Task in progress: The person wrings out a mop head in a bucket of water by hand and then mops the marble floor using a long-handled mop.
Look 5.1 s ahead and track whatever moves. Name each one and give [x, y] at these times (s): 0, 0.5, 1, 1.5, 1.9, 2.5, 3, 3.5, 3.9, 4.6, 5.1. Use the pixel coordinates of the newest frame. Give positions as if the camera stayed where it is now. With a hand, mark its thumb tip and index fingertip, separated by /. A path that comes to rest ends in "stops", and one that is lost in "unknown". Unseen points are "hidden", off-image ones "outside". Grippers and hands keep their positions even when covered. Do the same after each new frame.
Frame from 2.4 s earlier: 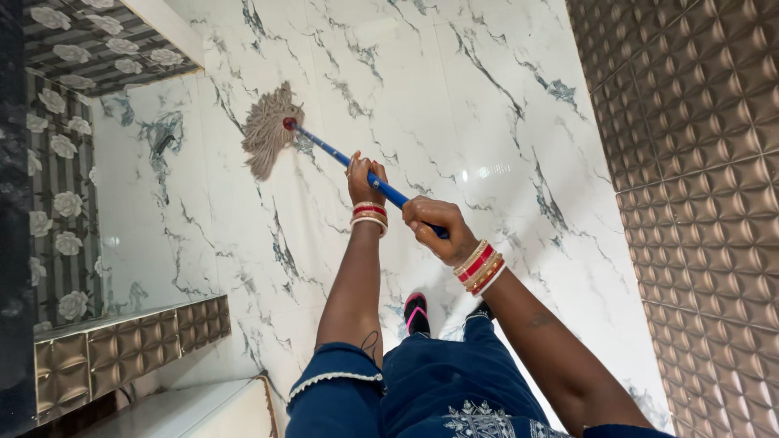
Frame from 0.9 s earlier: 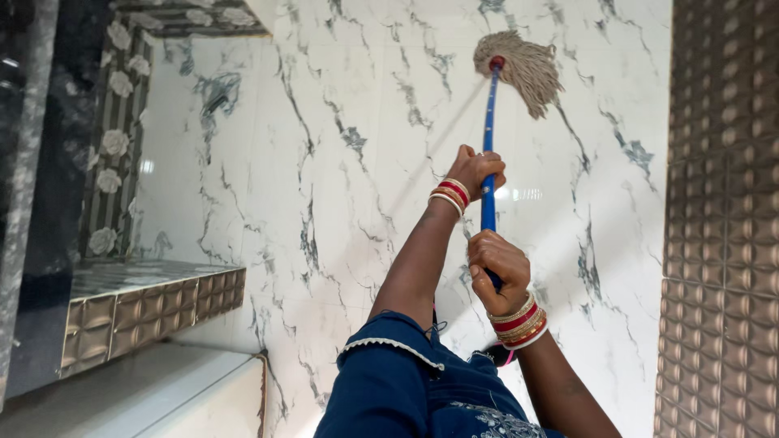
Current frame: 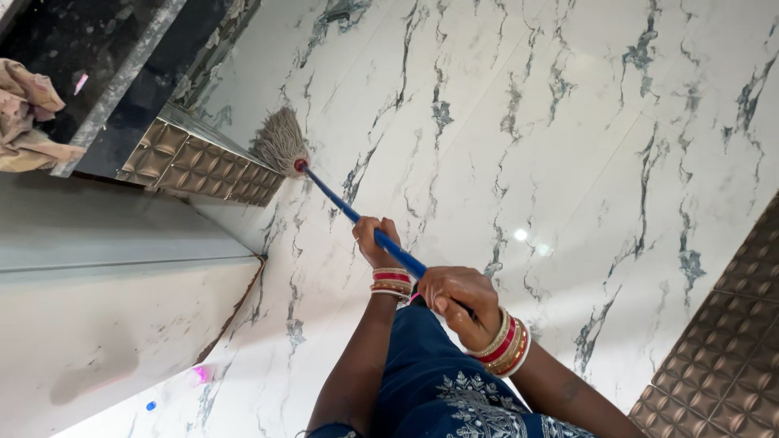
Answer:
string mop with blue handle: [338, 202] [423, 120] [660, 217] [747, 387] [646, 277] [388, 182] [368, 260] [531, 350] outside outside [457, 328]
left hand: [385, 221]/[383, 230] [454, 165]/[450, 177] [616, 270]/[605, 264] [683, 398]/[671, 389] [612, 300]/[598, 297] [426, 211]/[420, 220] [417, 262]/[412, 275] [567, 350]/[556, 358] outside/[647, 436] [633, 437]/[617, 428] [478, 327]/[472, 333]
right hand: [443, 296]/[451, 312] [485, 257]/[493, 268] [591, 342]/[588, 351] outside outside [484, 299]/[475, 320] [499, 354]/[495, 380] outside outside outside outside

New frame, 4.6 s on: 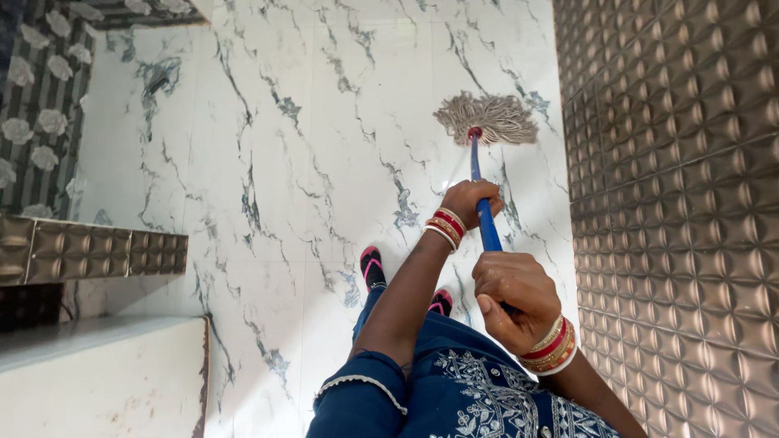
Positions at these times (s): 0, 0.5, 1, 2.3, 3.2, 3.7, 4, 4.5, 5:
string mop with blue handle: [475, 168] [293, 186] [189, 212] [423, 96] [485, 201] [277, 255] [207, 327] [288, 284] [491, 298]
left hand: [499, 202]/[486, 205] [353, 206]/[348, 212] [261, 221]/[262, 232] [441, 163]/[436, 160] [487, 236]/[477, 236] [326, 275]/[318, 285] [277, 318]/[271, 331] [339, 281]/[337, 294] [515, 326]/[504, 323]
right hand: [478, 296]/[489, 304] [363, 297]/[379, 299] [268, 242]/[290, 257] [391, 196]/[396, 212] [427, 336]/[439, 348] [283, 425]/outside outside [351, 429]/outside outside

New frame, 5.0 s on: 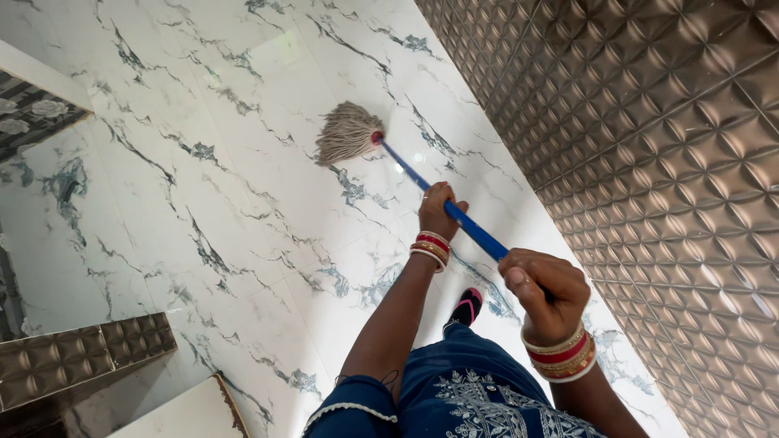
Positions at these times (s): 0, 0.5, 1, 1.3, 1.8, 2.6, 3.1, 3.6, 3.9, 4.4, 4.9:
string mop with blue handle: [408, 169] [471, 215] [317, 264] [212, 311] [198, 337] [387, 113] [484, 171] [481, 263] [439, 256] [299, 269] [293, 360]
left hand: [459, 201]/[448, 203] [488, 244]/[475, 245] [355, 285]/[345, 293] [281, 312]/[277, 325] [275, 308]/[255, 311] [414, 171]/[401, 147] [493, 226]/[487, 205] [484, 285]/[475, 284] [450, 281]/[438, 283] [343, 277]/[337, 289] [336, 330]/[338, 343]
right hand: [514, 270]/[516, 297] [424, 359]/[447, 379] outside outside [297, 342]/[320, 349] [418, 235]/[428, 246] [449, 277]/[457, 297] [376, 373]/[387, 395] [344, 420]/[357, 432] outside outside

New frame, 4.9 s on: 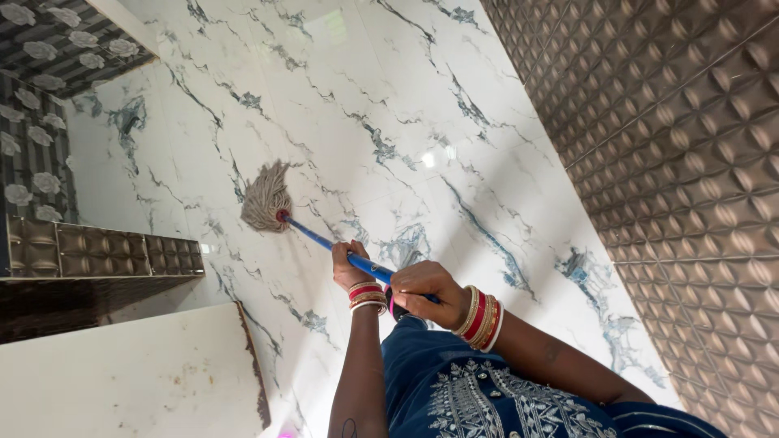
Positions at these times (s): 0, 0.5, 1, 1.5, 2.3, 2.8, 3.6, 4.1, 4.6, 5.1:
string mop with blue handle: [314, 236] [433, 217] [571, 199] [581, 217] [291, 263] [286, 278] [448, 53] [546, 90] [457, 165] [303, 282]
left hand: [354, 241]/[354, 252] [446, 225]/[448, 233] [569, 226]/[564, 227] [572, 252]/[561, 254] [347, 266]/[342, 276] [345, 269]/[328, 271] [472, 120]/[467, 102] [561, 151]/[536, 158] [479, 193]/[472, 204] [354, 268]/[359, 281]
right hand: [404, 301]/[419, 310] [533, 335]/[561, 343] [627, 337]/[650, 365] [585, 359]/[608, 383] [378, 366]/[400, 368] [393, 319]/[411, 318] [505, 124]/[519, 139] [548, 169]/[560, 192] [488, 297]/[520, 304] [413, 377]/[437, 372]

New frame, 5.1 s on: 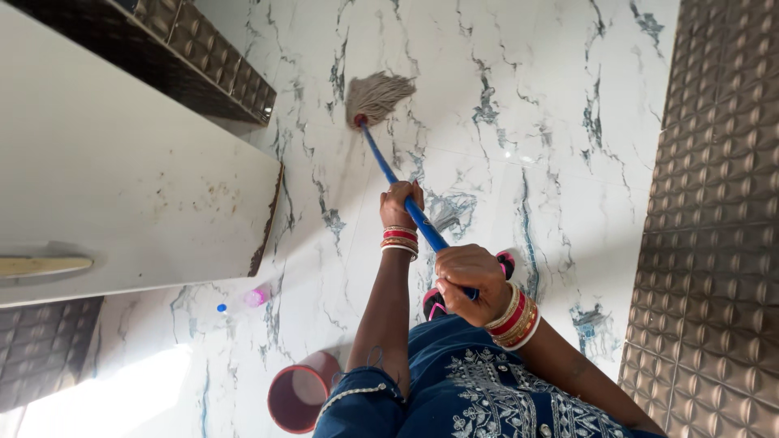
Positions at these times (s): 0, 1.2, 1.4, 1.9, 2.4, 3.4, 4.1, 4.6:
string mop with blue handle: [380, 158] [302, 55] [294, 47] [275, 9] outside outside [228, 35] [263, 44]
left hand: [417, 183]/[414, 197] [366, 86]/[361, 104] [350, 86]/[347, 99] [339, 61]/[329, 71] [347, 47]/[338, 48] [372, 45]/[361, 53] [293, 74]/[294, 88] [326, 83]/[329, 96]
right hand: [442, 283]/[464, 294] [377, 62]/[401, 71] [348, 63]/[367, 73] [279, 59]/[300, 75] [283, 45]/[298, 55] [304, 28]/[316, 41] [260, 44]/[275, 52] [345, 60]/[355, 52]

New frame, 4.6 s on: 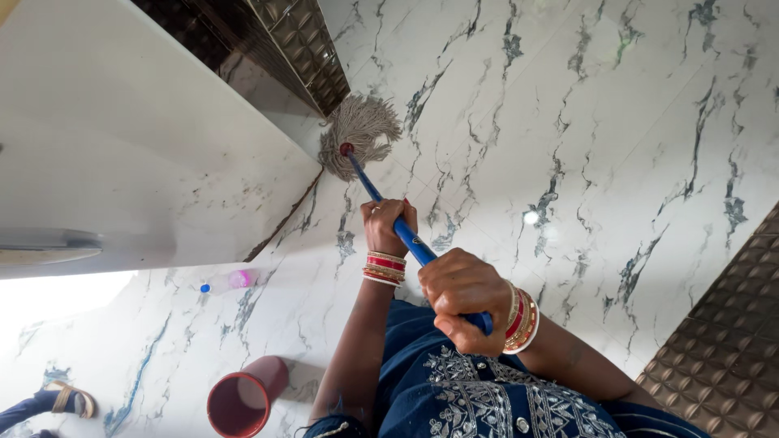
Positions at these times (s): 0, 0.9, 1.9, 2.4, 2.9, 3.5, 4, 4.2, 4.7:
string mop with blue handle: [365, 181] [404, 143] [567, 283] [469, 309] [444, 340] [670, 364] outside outside outside
left hand: [407, 205]/[404, 222] [432, 180]/[427, 191] [525, 307]/[515, 304] [448, 318]/[438, 328] [450, 342]/[443, 324] [607, 383]/[631, 369] [654, 432]/[672, 418] outside outside
right hand: [446, 318]/[461, 319] [420, 272]/[424, 278] [433, 345]/[443, 368] outside outside outside outside outside outside

